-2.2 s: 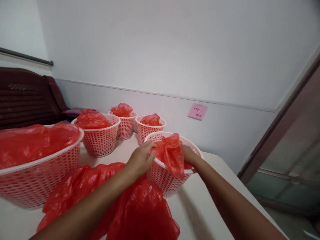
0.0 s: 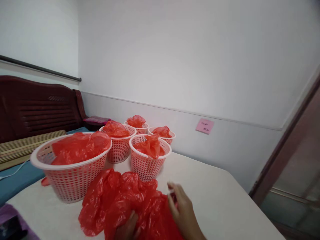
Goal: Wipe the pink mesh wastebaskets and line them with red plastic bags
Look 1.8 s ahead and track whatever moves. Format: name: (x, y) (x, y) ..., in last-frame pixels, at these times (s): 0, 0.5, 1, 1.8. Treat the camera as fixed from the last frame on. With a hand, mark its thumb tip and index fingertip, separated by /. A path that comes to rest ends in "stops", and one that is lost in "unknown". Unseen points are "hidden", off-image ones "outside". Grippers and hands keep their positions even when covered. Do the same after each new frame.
pile of red plastic bags: hidden (140, 226) outside outside

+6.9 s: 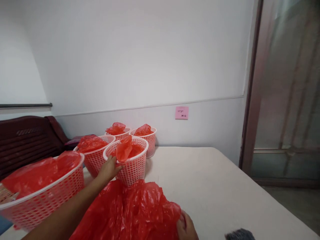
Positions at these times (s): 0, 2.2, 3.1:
pink mesh wastebasket: (129, 163) outside outside
filled red plastic bag: (127, 149) (190, 214) (171, 189)
pile of red plastic bags: (131, 213) (94, 239) (94, 239)
left hand: (122, 164)/(120, 159) (165, 224)/(157, 209) unknown
right hand: (178, 216)/(177, 211) outside (180, 198)/(181, 161)

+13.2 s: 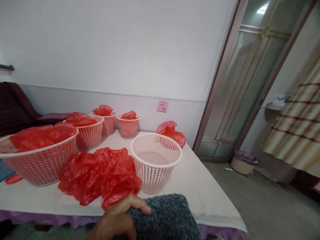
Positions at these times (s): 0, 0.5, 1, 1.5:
pink mesh wastebasket: (155, 162) (155, 162) (156, 162) (178, 188)
gray cleaning cloth: (165, 218) (161, 219) (202, 191) (183, 147)
left hand: (134, 226)/outside (141, 238)/(155, 228) (138, 147)/(136, 147) (154, 186)/(150, 163)

